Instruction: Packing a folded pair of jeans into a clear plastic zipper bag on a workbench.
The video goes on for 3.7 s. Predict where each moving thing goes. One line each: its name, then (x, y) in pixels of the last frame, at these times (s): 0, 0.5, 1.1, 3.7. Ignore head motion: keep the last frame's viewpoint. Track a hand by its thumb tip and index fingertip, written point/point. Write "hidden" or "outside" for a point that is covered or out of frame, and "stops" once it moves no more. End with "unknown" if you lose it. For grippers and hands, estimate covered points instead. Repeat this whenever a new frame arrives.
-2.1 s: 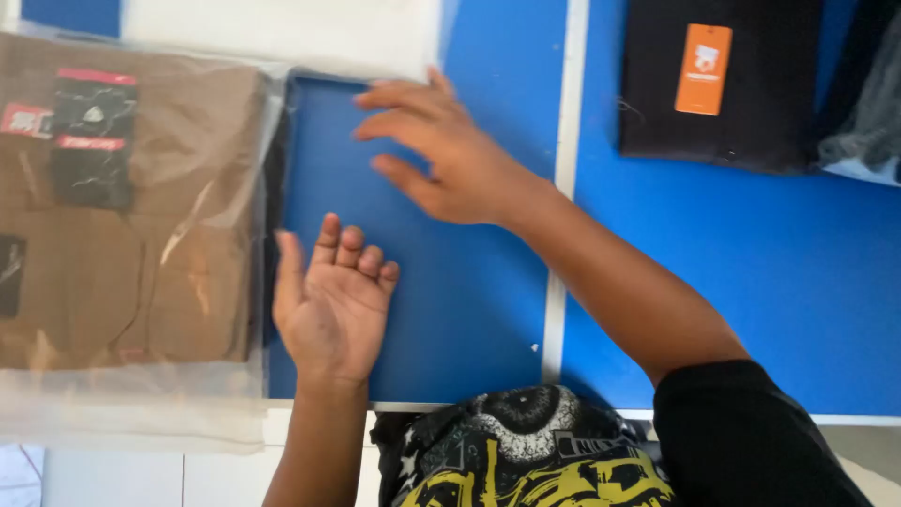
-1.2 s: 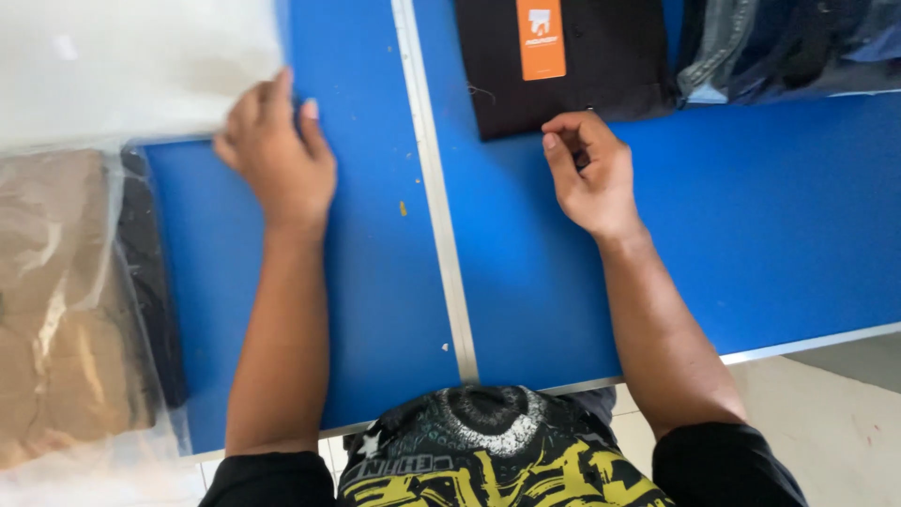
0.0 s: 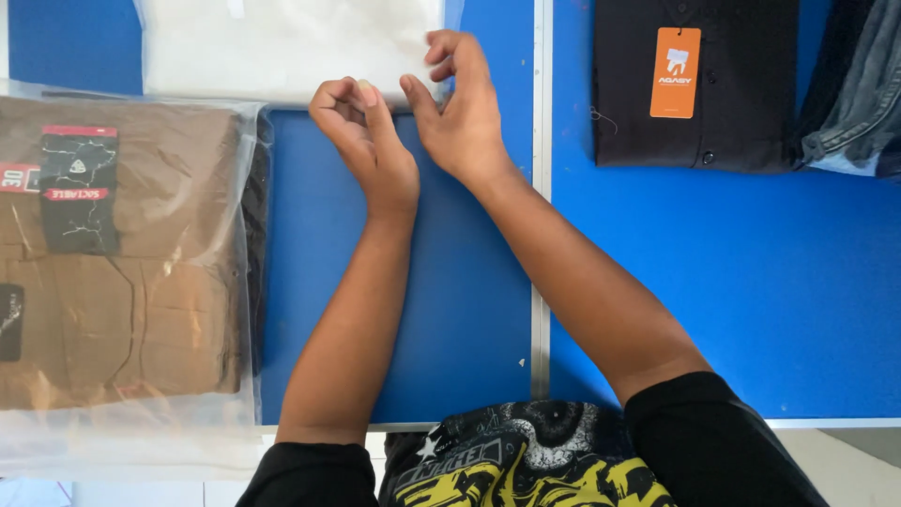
clear plastic zipper bag: (296, 48) (296, 48) (290, 47) (517, 300)
left hand: (371, 96)/(355, 80) (355, 96)/(369, 92) (359, 97)/(371, 92) (460, 447)/(492, 391)
right hand: (407, 83)/(429, 54) (431, 46)/(430, 39) (416, 55)/(428, 35) (632, 295)/(643, 262)

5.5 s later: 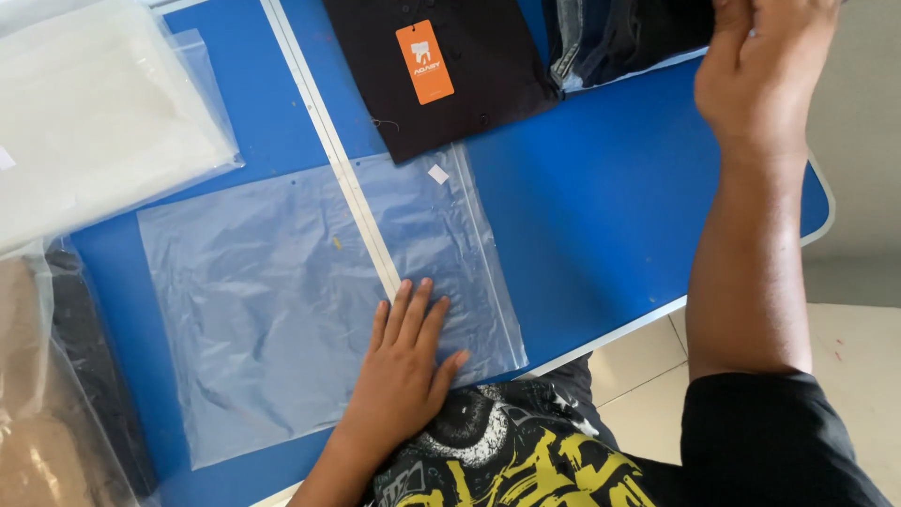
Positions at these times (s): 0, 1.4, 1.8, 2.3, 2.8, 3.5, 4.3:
clear plastic zipper bag: (331, 303) (117, 347) (117, 347) (117, 347) (117, 347) (244, 336) (252, 350)
folded blue 501 jeans: hidden (474, 232) (351, 286) (376, 285) (542, 220) (567, 241) (605, 262)
left hand: (464, 354)/(445, 299) (365, 267)/(382, 229) (284, 276)/(271, 251) (294, 275)/(285, 258) (313, 294)/(298, 255) (425, 372)/(404, 309) (415, 373)/(396, 313)
right hand: outside (618, 232)/(577, 192) (412, 277)/(433, 233) (438, 260)/(443, 230) (594, 197)/(589, 164) (631, 207)/(640, 194) (588, 150)/(603, 161)

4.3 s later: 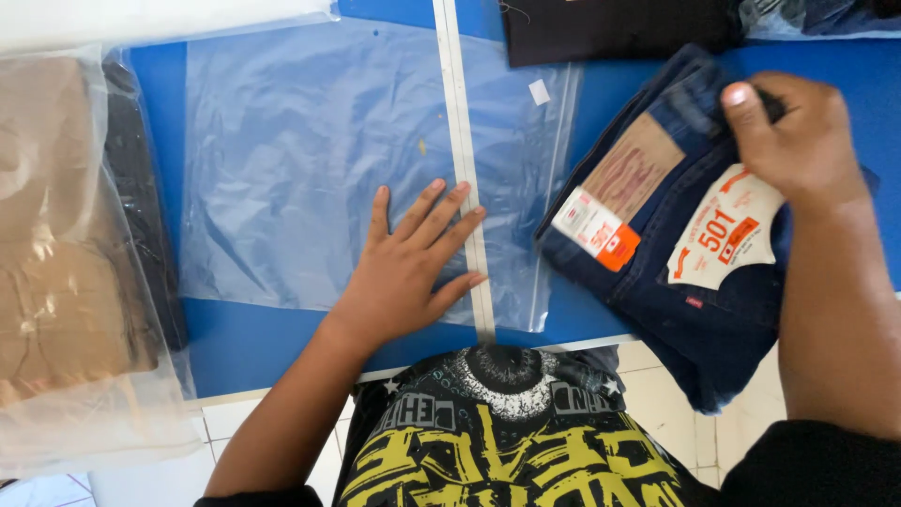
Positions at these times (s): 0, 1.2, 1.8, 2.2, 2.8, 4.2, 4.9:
clear plastic zipper bag: (377, 176) (373, 175) (375, 179) (378, 185) (387, 179) (405, 164) (402, 172)
folded blue 501 jeans: (697, 225) (694, 209) (702, 214) (697, 220) (698, 196) (708, 199) (729, 208)
left hand: (482, 276)/(478, 209) (539, 328)/(528, 257) (545, 276)/(511, 257) (530, 265)/(507, 250) (508, 249)/(504, 249) (500, 259)/(519, 223) (504, 248)/(502, 250)
right hand: (735, 92)/(743, 111) (705, 64)/(733, 100) (756, 68)/(763, 97) (699, 86)/(726, 96) (620, 114)/(641, 75) (673, 286)/(578, 265) (659, 239)/(646, 239)

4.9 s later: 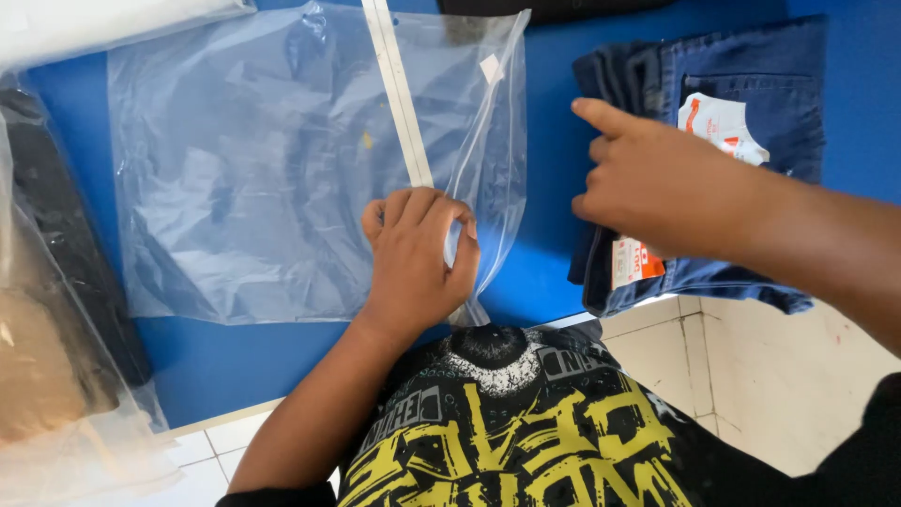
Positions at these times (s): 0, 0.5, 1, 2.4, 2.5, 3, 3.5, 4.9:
clear plastic zipper bag: (317, 169) (305, 170) (304, 167) (314, 170) (311, 171) (305, 168) (301, 166) (303, 153)
left hand: (470, 232)/(468, 234) (478, 250)/(469, 224) (481, 245)/(469, 207) (503, 257)/(486, 215) (504, 255)/(486, 212) (495, 249)/(484, 205) (490, 247)/(483, 201) (504, 270)/(486, 249)

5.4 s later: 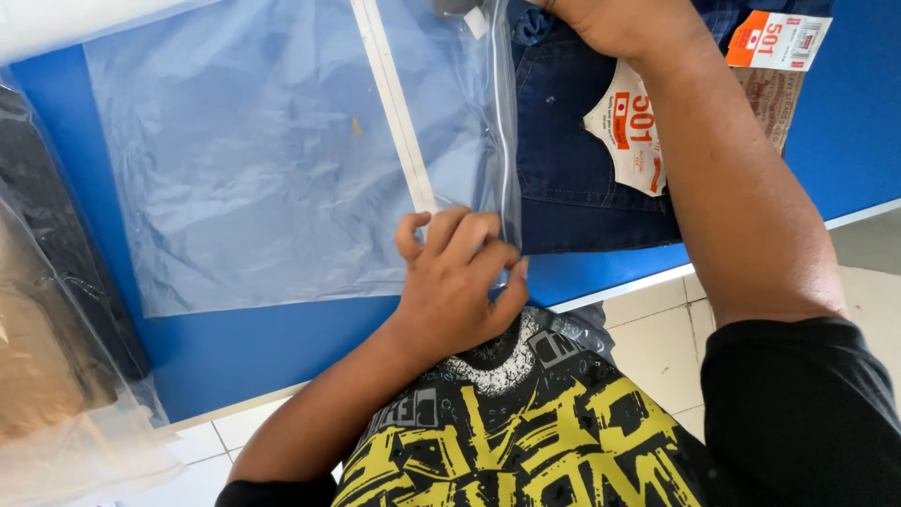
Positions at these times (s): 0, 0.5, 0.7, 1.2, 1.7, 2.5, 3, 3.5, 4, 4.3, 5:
clear plastic zipper bag: (307, 152) (299, 155) (295, 157) (283, 162) (276, 152) (291, 155) (291, 157) (286, 169) stops
folded blue 501 jeans: hidden (635, 125) (637, 130) (621, 132) (596, 128) (601, 131) (602, 137) (613, 136) (611, 134) stops
left hand: (518, 261)/(502, 271) (525, 249)/(491, 270) (516, 239)/(481, 245) (485, 136)/(476, 138) (466, 244)/(429, 230) (477, 277)/(461, 207) (476, 286)/(472, 207) (442, 271)/(461, 235) (440, 274)/(470, 225) (451, 265)/(487, 225) (466, 264)/(484, 231)

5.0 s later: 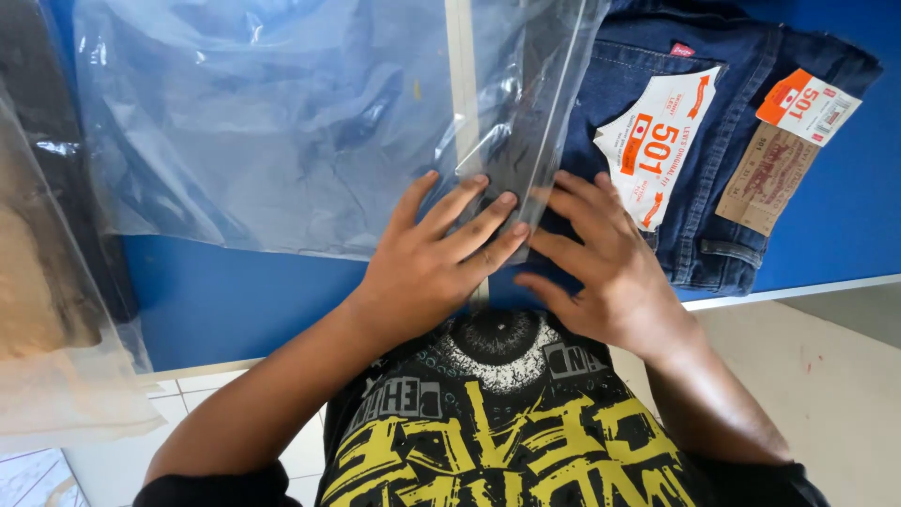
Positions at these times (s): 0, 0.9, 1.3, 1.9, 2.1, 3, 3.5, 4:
clear plastic zipper bag: (331, 120) (325, 115) (332, 106) (343, 107) (348, 108) (382, 106) (376, 83) (394, 92)
folded blue 501 jeans: (669, 144) (667, 148) (653, 156) (645, 160) (646, 156) (658, 147) stops
left hand: (495, 251)/(523, 220) (498, 284)/(519, 237) (511, 312)/(503, 307) (469, 318)/(470, 243) (505, 289)/(520, 263) (554, 287)/(554, 282) (520, 248)/(518, 237) (553, 262)/(552, 261)
right hand: (526, 282)/(522, 232) (584, 240)/(573, 186) (605, 38)/outside (570, 53)/(572, 4) (586, 14)/outside (614, 50)/outside (637, 86)/outside (602, 19)/outside

